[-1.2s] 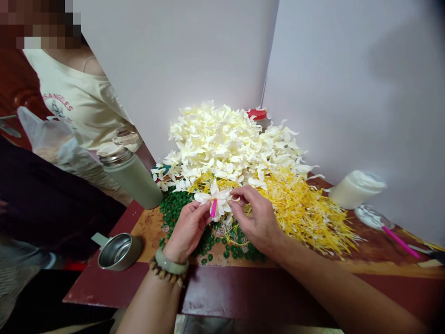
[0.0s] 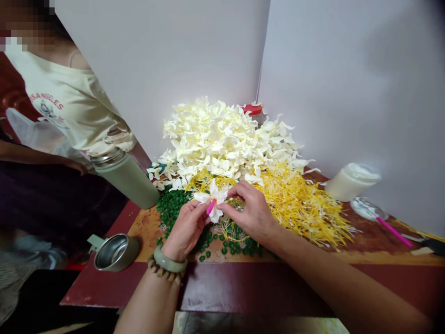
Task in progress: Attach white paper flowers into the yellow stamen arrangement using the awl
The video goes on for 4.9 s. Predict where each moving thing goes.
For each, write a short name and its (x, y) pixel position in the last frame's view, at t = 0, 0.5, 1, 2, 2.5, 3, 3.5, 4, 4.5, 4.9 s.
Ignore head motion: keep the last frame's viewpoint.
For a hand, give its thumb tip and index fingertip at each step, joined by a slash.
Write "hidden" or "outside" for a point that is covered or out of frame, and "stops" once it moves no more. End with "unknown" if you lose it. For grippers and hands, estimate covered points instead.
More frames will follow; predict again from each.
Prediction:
pink-handled awl: (211, 207) (214, 208) (213, 208) (215, 212) (222, 217) (222, 219) (223, 215) (222, 206) (224, 210) (234, 211)
layered white paper flower: (212, 199) (216, 201) (212, 199) (212, 198) (214, 200) (216, 201) (215, 201) (215, 202) (215, 208) (220, 207)
left hand: (213, 202)/(212, 208) (215, 203)/(218, 204) (214, 203)/(217, 198) (213, 206)/(216, 200) (214, 208)/(214, 195) (210, 210)/(214, 193) (208, 202)/(212, 195) (212, 207)/(203, 201) (198, 194)/(194, 191) (203, 197)/(203, 189)
right hand: (222, 203)/(229, 202) (226, 198)/(230, 201) (228, 201)/(226, 199) (226, 205)/(220, 198) (225, 207)/(219, 208) (226, 206)/(220, 209) (226, 203)/(221, 207) (219, 211)/(217, 204) (224, 213)/(222, 209) (227, 210)/(223, 203)

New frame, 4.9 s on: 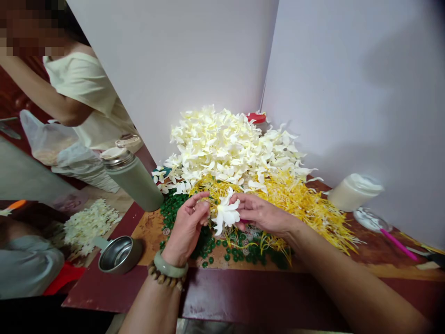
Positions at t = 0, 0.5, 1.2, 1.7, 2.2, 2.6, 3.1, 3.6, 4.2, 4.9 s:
pink-handled awl: (240, 217) (232, 209) (233, 210) (241, 213) hidden hidden hidden (282, 227) (267, 223) (262, 224)
layered white paper flower: (226, 212) (222, 207) (224, 210) (229, 208) (257, 189) (274, 208) (282, 216) (268, 225) (254, 220) (250, 221)
left hand: (209, 201)/(209, 193) (217, 208)/(215, 204) (218, 211)/(215, 204) (224, 212)/(222, 206) (228, 213)/(228, 219) (237, 244)/(233, 251) (209, 275)/(205, 264) (231, 238)/(223, 236) (236, 227)/(231, 220) (226, 217)/(224, 214)
right hand: (233, 216)/(229, 209) (231, 200)/(226, 198) (229, 202)/(230, 204) (228, 200)/(231, 201) (255, 186)/(254, 177) (277, 210)/(271, 197) (280, 221)/(273, 204) (267, 230)/(264, 209) (256, 226)/(254, 206) (250, 231)/(249, 208)

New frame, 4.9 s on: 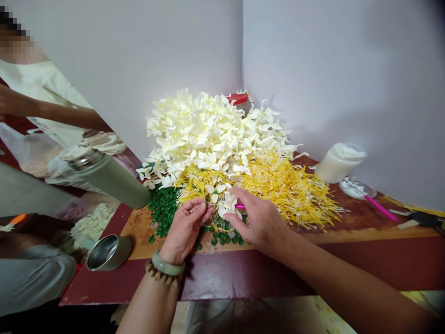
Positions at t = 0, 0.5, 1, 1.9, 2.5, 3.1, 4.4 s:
pink-handled awl: (240, 206) (231, 209) (216, 208) (221, 218) (219, 209) (214, 214) (258, 217)
layered white paper flower: (228, 205) (222, 209) (207, 204) (213, 207) (216, 205) (211, 211) (204, 205)
left hand: (206, 204)/(205, 201) (201, 203)/(203, 202) (205, 204)/(207, 195) (213, 210)/(220, 205) (209, 206)/(213, 198) (195, 201)/(217, 201) (206, 209)/(208, 204)
right hand: (229, 214)/(227, 192) (234, 212)/(219, 196) (238, 200)/(233, 187) (222, 226)/(216, 223) (225, 220)/(220, 217) (223, 230)/(210, 223) (248, 217)/(239, 216)

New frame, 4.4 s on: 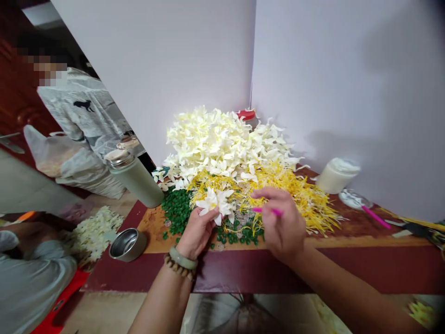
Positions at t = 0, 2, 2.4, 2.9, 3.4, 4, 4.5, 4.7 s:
pink-handled awl: (267, 211) hidden hidden (351, 268) (277, 181) (273, 179) (267, 180) (272, 186)
yellow stamen: hidden hidden hidden hidden hidden hidden (240, 201) (232, 193)
right hand: (258, 211)/(252, 210) outside (359, 332)/outside (341, 254)/(312, 257) (281, 163)/(266, 178) (274, 180)/(280, 178) (269, 182)/(263, 177) (264, 186)/(258, 185)

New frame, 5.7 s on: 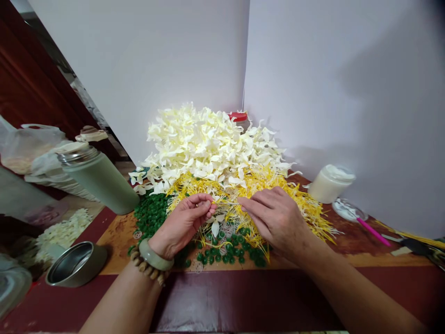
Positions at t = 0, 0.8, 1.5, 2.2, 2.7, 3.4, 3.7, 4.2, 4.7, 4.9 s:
pink-handled awl: hidden hidden (235, 213) (245, 205) (240, 207) (238, 214) (240, 213) (244, 210) (249, 203) (251, 203)
yellow stamen: (216, 203) (220, 205) (220, 210) (228, 201) (226, 201) (221, 205) (223, 203) (225, 200) (229, 193) (226, 194)
white paper petal piece: (216, 226) (216, 226) (216, 226) (209, 197) (215, 201) (223, 211) (228, 215) (233, 210) (240, 205) (240, 204)
left hand: (213, 204)/(213, 201) (217, 206)/(217, 205) (223, 212)/(224, 207) (207, 195)/(210, 194) (210, 200)/(217, 196) (220, 205)/(223, 206) (222, 209)/(222, 206) (199, 222)/(196, 216) (201, 197)/(201, 200) (198, 201)/(196, 201)
right hand: (247, 207)/(239, 206) (246, 213)/(238, 213) (239, 216)/(223, 202) (247, 206)/(232, 202) (244, 210)/(229, 203) (236, 217)/(226, 192) (236, 216)/(218, 204) (240, 210)/(225, 201) (246, 204)/(230, 195) (246, 204)/(230, 197)

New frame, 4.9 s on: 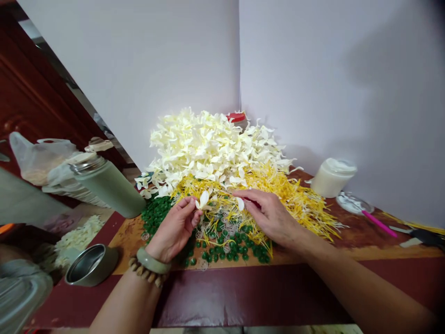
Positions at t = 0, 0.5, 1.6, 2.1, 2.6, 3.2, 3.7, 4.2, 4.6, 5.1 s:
pink-handled awl: (251, 200) (249, 216) (240, 218) (240, 221) (233, 220) (233, 219) (233, 219) (216, 207) (224, 216) (223, 217)
yellow stamen: (226, 193) (222, 214) (219, 211) (217, 211) hidden hidden hidden hidden hidden hidden
white paper petal piece: (240, 202) (234, 219) (225, 220) (224, 221) (221, 221) (221, 221) (222, 219) (211, 213) (217, 217) (218, 220)
white paper petal piece: (203, 199) (208, 207) (206, 205) (209, 203) (218, 216) (221, 206) (224, 210) (210, 200) (217, 205) (214, 206)
left hand: (200, 201)/(198, 201) (203, 210)/(201, 200) (203, 205)/(207, 205) (207, 209)/(209, 211) (216, 212)/(223, 215) (217, 212)/(217, 220) (217, 212)/(221, 220) (204, 208)/(206, 207) (210, 210)/(213, 209) (211, 211)/(216, 209)
right hand: (245, 202)/(230, 196) (235, 216)/(221, 214) (232, 218)/(218, 214) (230, 218)/(216, 215) (229, 220)/(217, 213) (228, 222)/(223, 230) (229, 218)/(218, 196) (227, 224)/(225, 195) (226, 221)/(218, 217) (225, 221)/(220, 212)

